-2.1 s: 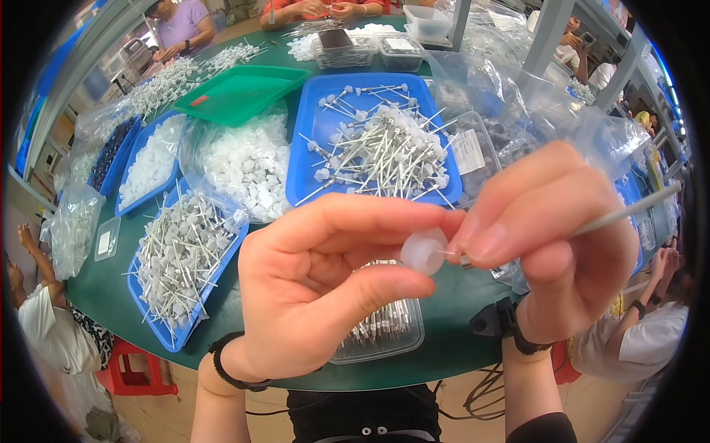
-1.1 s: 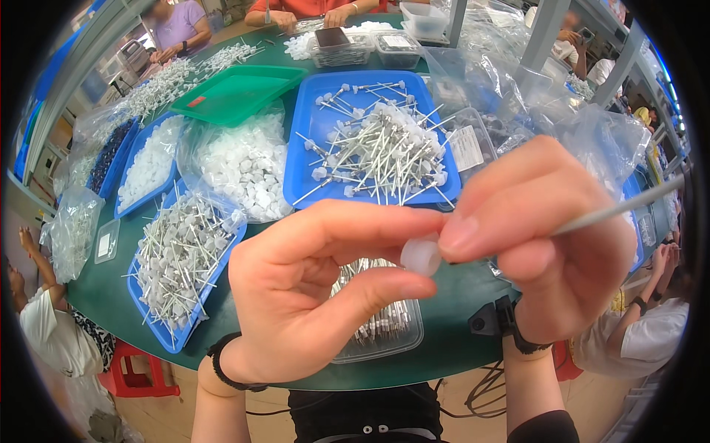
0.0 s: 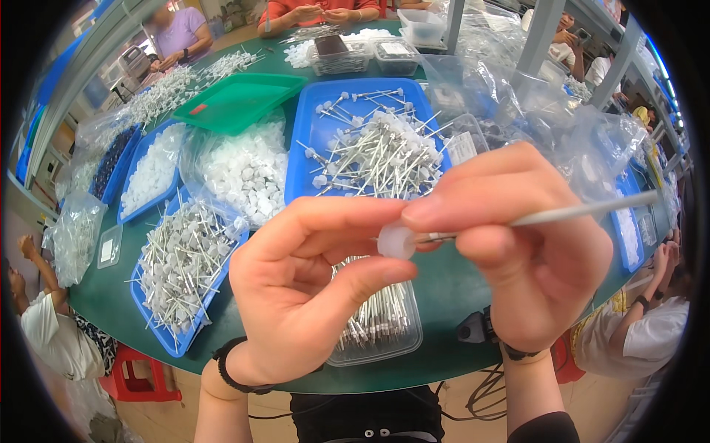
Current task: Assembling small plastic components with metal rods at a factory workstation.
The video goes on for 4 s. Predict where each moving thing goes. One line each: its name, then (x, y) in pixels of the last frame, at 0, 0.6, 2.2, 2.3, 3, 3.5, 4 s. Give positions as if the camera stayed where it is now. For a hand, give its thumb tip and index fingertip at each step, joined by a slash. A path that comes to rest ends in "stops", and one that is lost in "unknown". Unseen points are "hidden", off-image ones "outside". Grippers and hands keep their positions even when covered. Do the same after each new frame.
translucent white plastic cap: (396, 241) (390, 234) (382, 235) (381, 235) (385, 238) (381, 241) (373, 251)
thin rod with metal end: (532, 219) (529, 234) (530, 288) (527, 288) (534, 280) (530, 290) (516, 312)
left hand: (411, 263)/(378, 206) (397, 260)/(365, 191) (394, 258)/(354, 191) (392, 256)/(354, 192) (383, 252)/(362, 201) (382, 258)/(356, 211) (373, 265)/(339, 219)
right hand: (490, 250)/(441, 211) (488, 260)/(438, 203) (481, 299)/(425, 229) (480, 298)/(426, 231) (503, 300)/(439, 219) (482, 279)/(435, 236) (445, 280)/(434, 261)

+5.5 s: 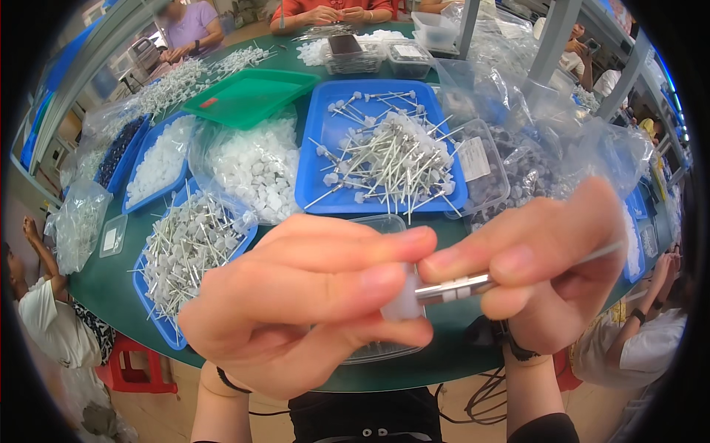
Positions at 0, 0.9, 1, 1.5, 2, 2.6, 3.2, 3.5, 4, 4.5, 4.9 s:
translucent white plastic cap: (402, 297) (398, 277) (397, 275) (395, 262) (394, 241) (406, 311) (411, 294) (414, 284) (411, 276) (406, 254) (378, 247)
thin rod with metal end: (521, 274) (496, 278) (492, 277) (472, 220) (472, 205) (494, 281) (479, 279) (488, 241) (480, 228) (467, 203) (466, 217)
left hand: (427, 353)/(372, 287) (409, 326)/(369, 298) (406, 324)/(371, 293) (375, 293)/(360, 235) (384, 281)/(358, 208) (396, 311)/(372, 296) (379, 293)/(383, 279) (411, 355)/(339, 266) (384, 281)/(341, 244) (379, 269)/(371, 208) (335, 229)/(374, 203)
right hand: (507, 307)/(529, 255) (455, 315)/(498, 272) (454, 315)/(496, 273) (471, 246)/(481, 197) (473, 220)/(479, 180) (455, 329)/(491, 276) (439, 282)/(468, 281) (484, 269)/(490, 212) (482, 256)/(485, 207) (480, 222)/(466, 192) (458, 233)/(466, 199)

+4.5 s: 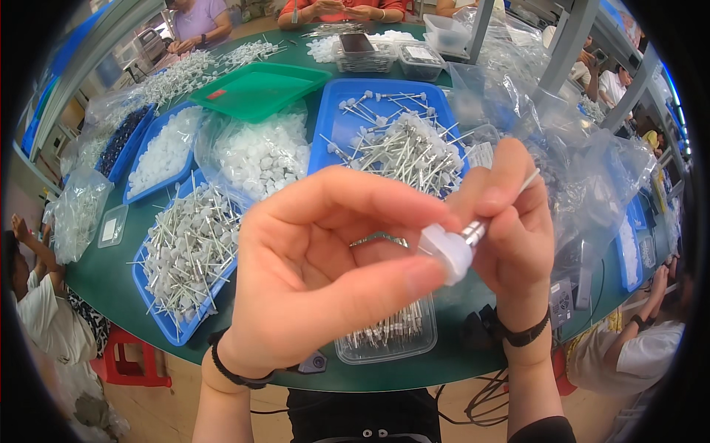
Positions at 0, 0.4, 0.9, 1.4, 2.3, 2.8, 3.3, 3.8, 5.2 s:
translucent white plastic cap: (446, 254) (416, 246) (426, 255) (398, 129) hidden hidden hidden hidden hidden
thin rod with metal end: (497, 207) (497, 220) (514, 235) (441, 136) hidden hidden hidden hidden hidden
translucent white plastic cap: hidden hidden hidden hidden (272, 150) (379, 183) (372, 188) (395, 204) (440, 261)
thin rod with metal end: hidden hidden hidden hidden hidden hidden (445, 224) (504, 260) (552, 246)
left hand: (422, 268)/(411, 208) (376, 227)/(410, 203) (400, 277)/(415, 217) (309, 151)/(307, 145) (274, 156)/(273, 143) (364, 209)/(358, 152) (365, 217)/(374, 154) (390, 227)/(392, 169) (438, 287)/(427, 252)
right hand: (511, 226)/(493, 197) (493, 235)/(494, 204) (483, 252)/(500, 225) (428, 153)/(422, 132) (397, 279)/(394, 273) (408, 293)/(411, 272) (464, 210)/(462, 123) (513, 182)/(484, 136) (485, 230)/(530, 226)

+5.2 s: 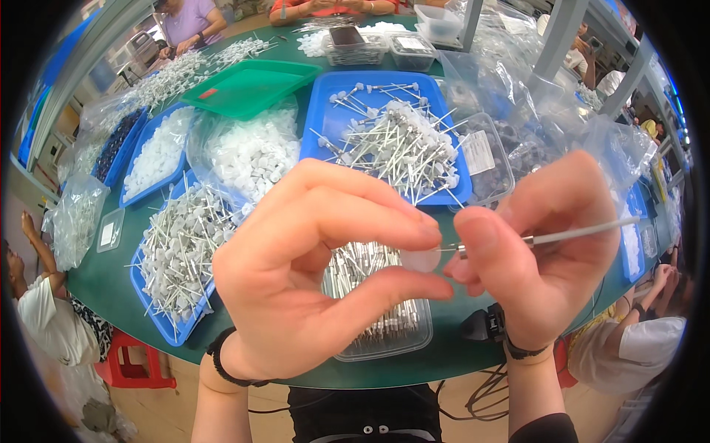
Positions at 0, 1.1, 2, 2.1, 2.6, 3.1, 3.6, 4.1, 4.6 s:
translucent white plastic cap: (420, 256) (421, 256) (421, 266) (425, 265) (430, 285) (432, 285) (407, 278) (403, 283) (410, 303)
thin rod with metal end: (544, 238) (549, 246) (542, 256) (544, 261) (557, 269) (558, 264) (526, 269) (509, 265) (504, 242)
left hand: (421, 283)/(404, 246) (442, 302)/(397, 234) (429, 294)/(400, 255) (426, 291)/(399, 259) (438, 299)/(381, 281) (441, 309)/(380, 291) (433, 319)/(376, 272) (432, 332)/(380, 280) (431, 349)/(396, 275)
right hand: (466, 221)/(518, 217) (443, 256)/(517, 221) (423, 323)/(501, 244) (428, 342)/(502, 248) (501, 359)/(504, 254) (516, 367)/(502, 260) (478, 329)/(517, 246) (456, 336)/(496, 243) (501, 289)/(493, 217)

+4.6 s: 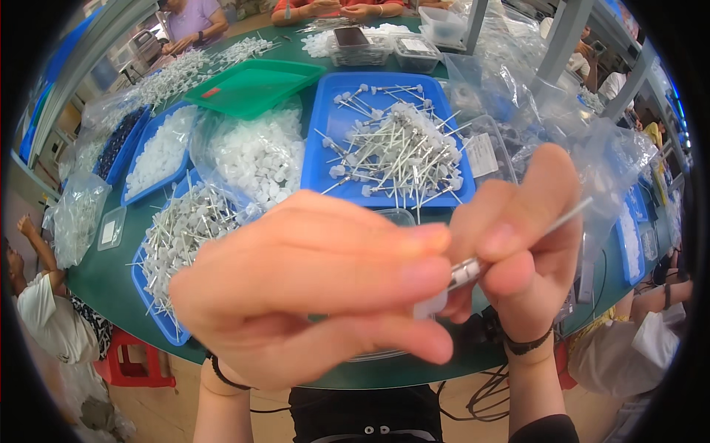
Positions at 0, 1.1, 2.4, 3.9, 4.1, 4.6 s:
translucent white plastic cap: (430, 301) (448, 275) hidden hidden hidden hidden
thin rod with metal end: (518, 244) (479, 205) hidden hidden hidden hidden
translucent white plastic cap: hidden hidden hidden (426, 205) (410, 222) (435, 237)
thin rod with metal end: hidden hidden hidden (570, 167) (529, 195) (549, 215)
left hand: (448, 346)/(418, 274) (413, 300)/(421, 240) (289, 178)/(287, 169) (397, 232)/(424, 182) (413, 247)/(403, 205) (448, 292)/(400, 238)
right hand: (517, 288)/(506, 220) (500, 204)/(475, 204) (362, 269)/(368, 256) (559, 181)/(499, 158) (533, 194)/(491, 189) (517, 226)/(525, 190)

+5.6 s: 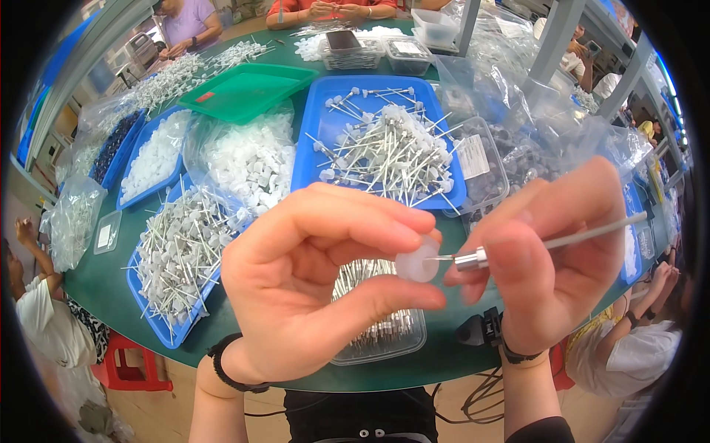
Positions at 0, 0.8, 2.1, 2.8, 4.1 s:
translucent white plastic cap: (417, 259) (415, 264) (415, 274) (425, 294) (396, 269)
thin rod with metal end: (548, 244) (541, 252) (540, 266) (539, 287) (479, 257)
left hand: (431, 303)/(386, 237) (427, 296)/(373, 246) (427, 307)/(369, 254) (439, 322)/(380, 281) (395, 301)/(378, 274)
right hand: (499, 228)/(533, 217) (473, 251)/(524, 222) (456, 277)/(522, 236) (427, 316)/(505, 262) (469, 326)/(480, 237)

